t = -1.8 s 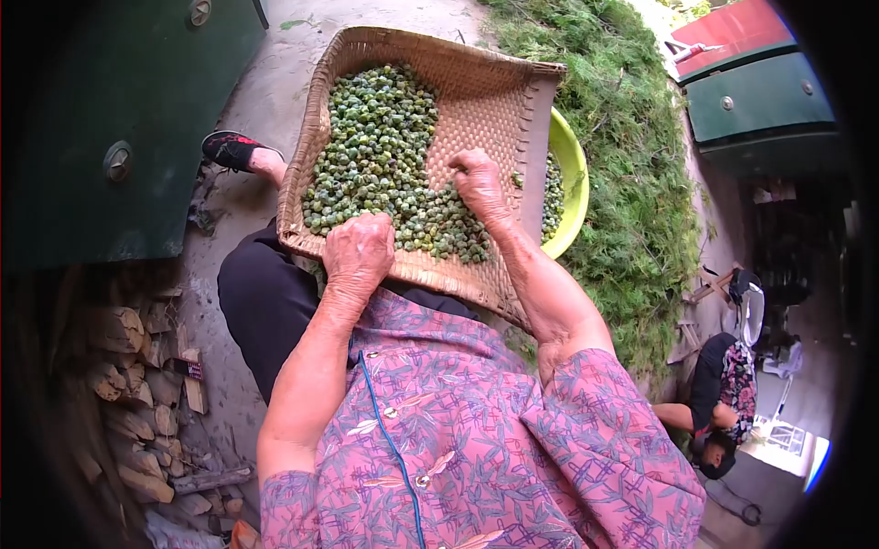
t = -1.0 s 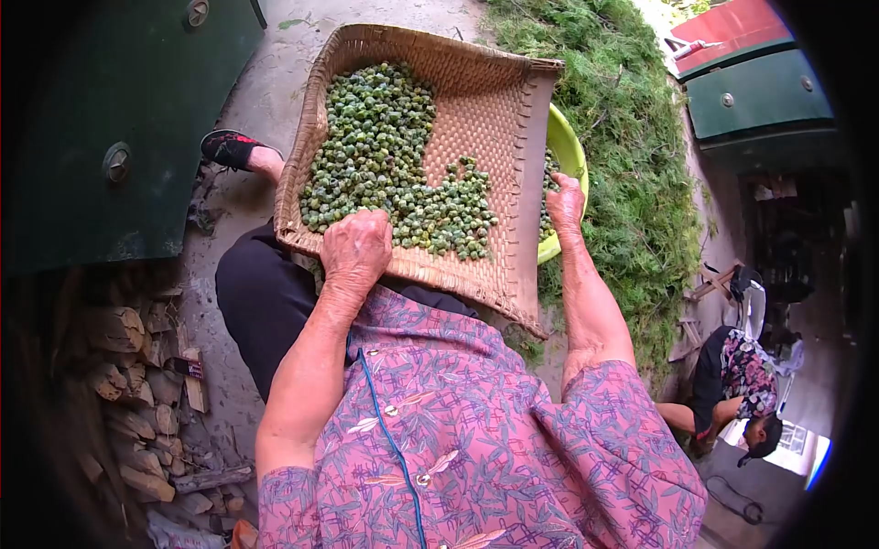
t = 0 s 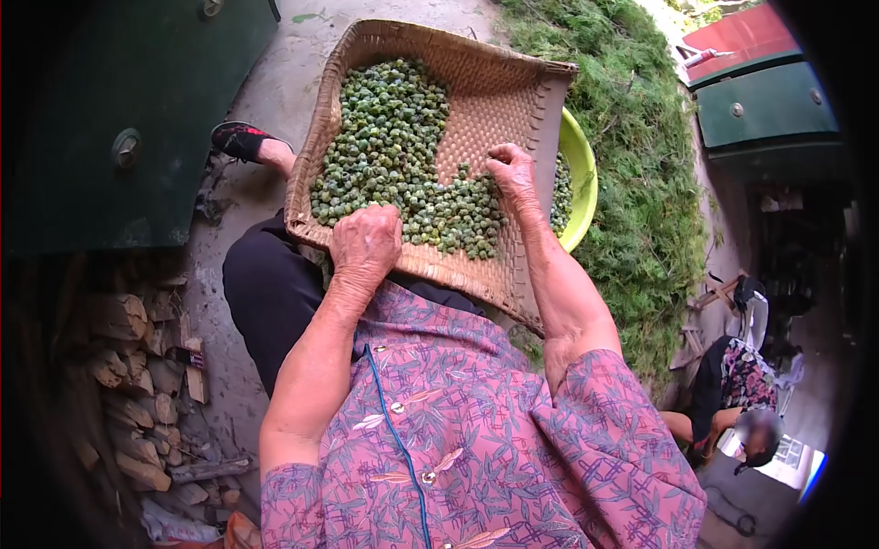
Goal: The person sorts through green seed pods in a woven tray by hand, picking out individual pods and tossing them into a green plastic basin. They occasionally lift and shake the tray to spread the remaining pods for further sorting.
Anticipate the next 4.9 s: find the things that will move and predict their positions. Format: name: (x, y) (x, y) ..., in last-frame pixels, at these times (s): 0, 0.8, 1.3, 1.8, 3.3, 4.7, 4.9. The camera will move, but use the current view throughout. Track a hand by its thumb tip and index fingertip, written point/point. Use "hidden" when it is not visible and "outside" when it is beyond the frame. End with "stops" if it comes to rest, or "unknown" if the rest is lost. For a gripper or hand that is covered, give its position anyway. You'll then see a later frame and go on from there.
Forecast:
right hand: (488, 163)/(490, 154) (491, 174)/(490, 168) (503, 175)/(504, 172) (490, 180)/(490, 168) (566, 268)/(570, 259) (505, 226)/(500, 211) (504, 226)/(501, 212)

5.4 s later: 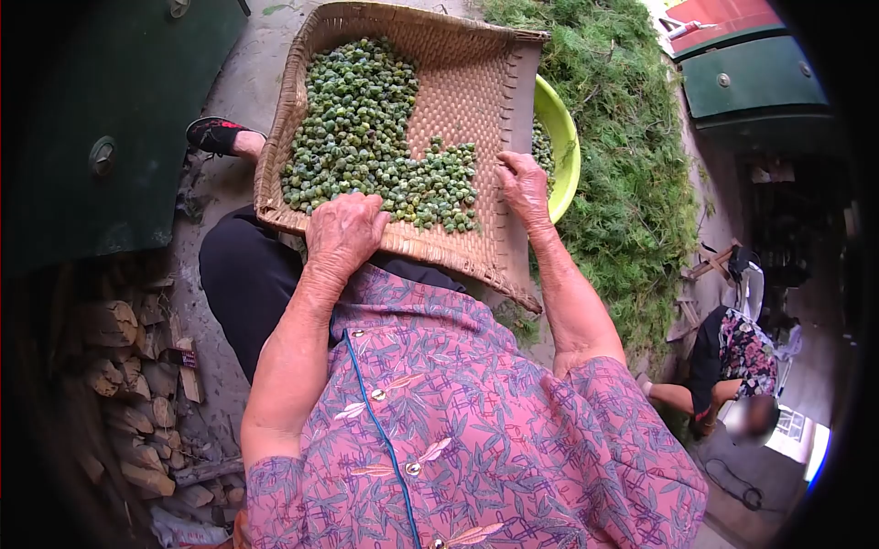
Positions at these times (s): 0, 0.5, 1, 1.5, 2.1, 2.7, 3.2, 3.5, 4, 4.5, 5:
right hand: (500, 169)/(502, 155) (471, 177)/(468, 166) (520, 162)/(519, 152) (472, 154)/(466, 136) (512, 152)/(508, 141) (477, 158)/(463, 139) (473, 163)/(467, 155) (532, 156)/(530, 146) (484, 144)/(480, 136) (463, 156)/(451, 146) (561, 156)/(558, 145)

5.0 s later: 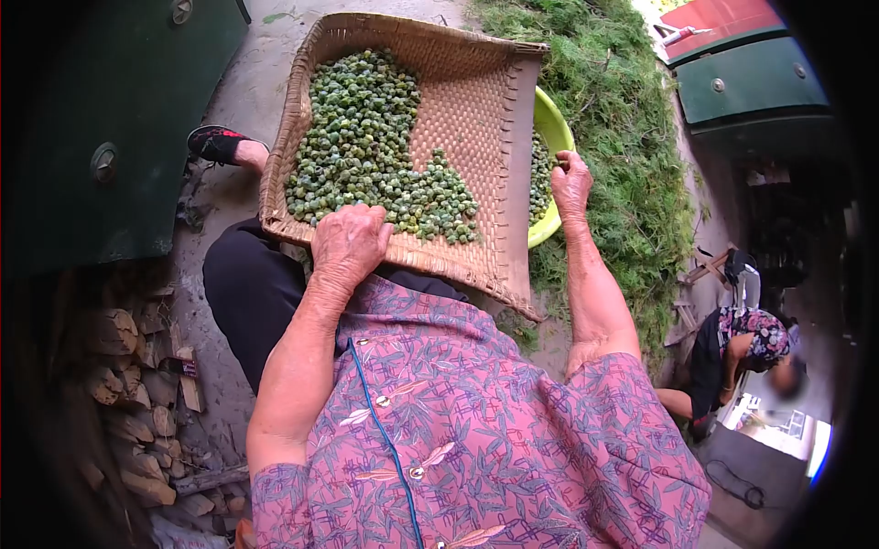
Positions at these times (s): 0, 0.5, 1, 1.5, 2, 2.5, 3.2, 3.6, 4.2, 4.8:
right hand: (559, 167)/(557, 155) (433, 159)/(439, 143) (444, 176)/(442, 167) (499, 169)/(492, 158) (468, 176)/(468, 164) (474, 176)/(473, 167) (463, 180)/(458, 166) (464, 172)/(457, 164) (491, 213)/(479, 187) (482, 207)/(469, 193)

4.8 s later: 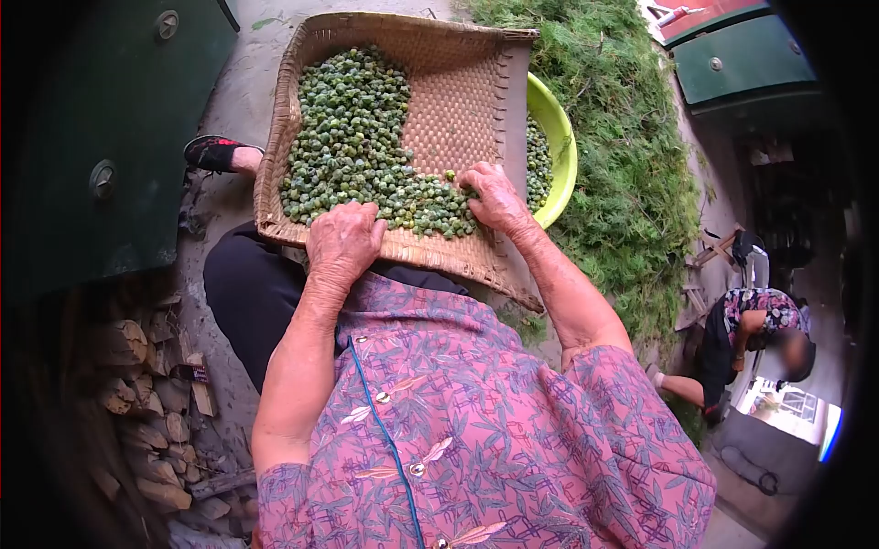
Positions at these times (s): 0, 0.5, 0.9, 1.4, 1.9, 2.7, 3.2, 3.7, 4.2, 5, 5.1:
right hand: (478, 198)/(464, 185) (516, 179)/(509, 171) (508, 180)/(507, 166) (501, 199)/(499, 182) (484, 165)/(481, 156) (429, 148)/(432, 137) (461, 153)/(459, 142) (408, 169)/(406, 160) (454, 192)/(453, 175) (450, 162)/(452, 157) (450, 150)/(451, 144)

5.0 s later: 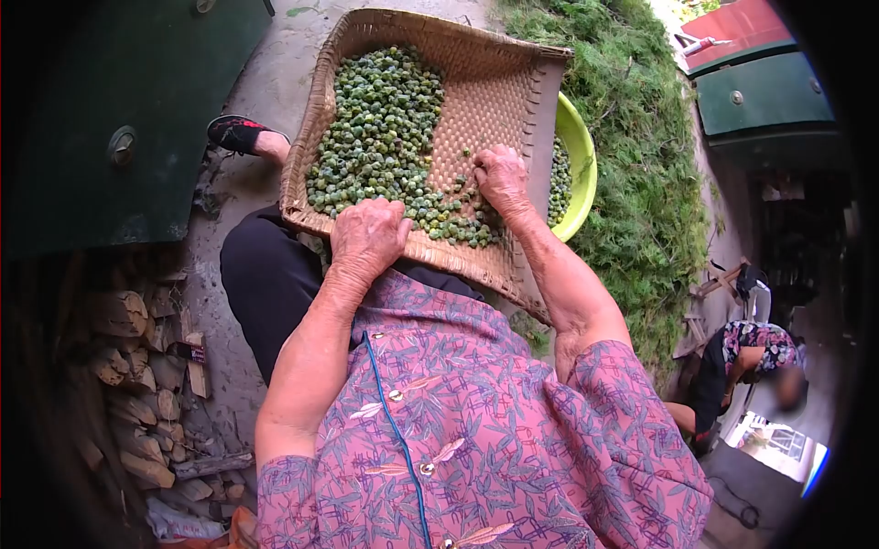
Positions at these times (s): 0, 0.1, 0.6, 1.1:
right hand: (477, 170)/(479, 166) (479, 158)/(481, 152) (473, 148)/(467, 141) (511, 141)/(508, 133)

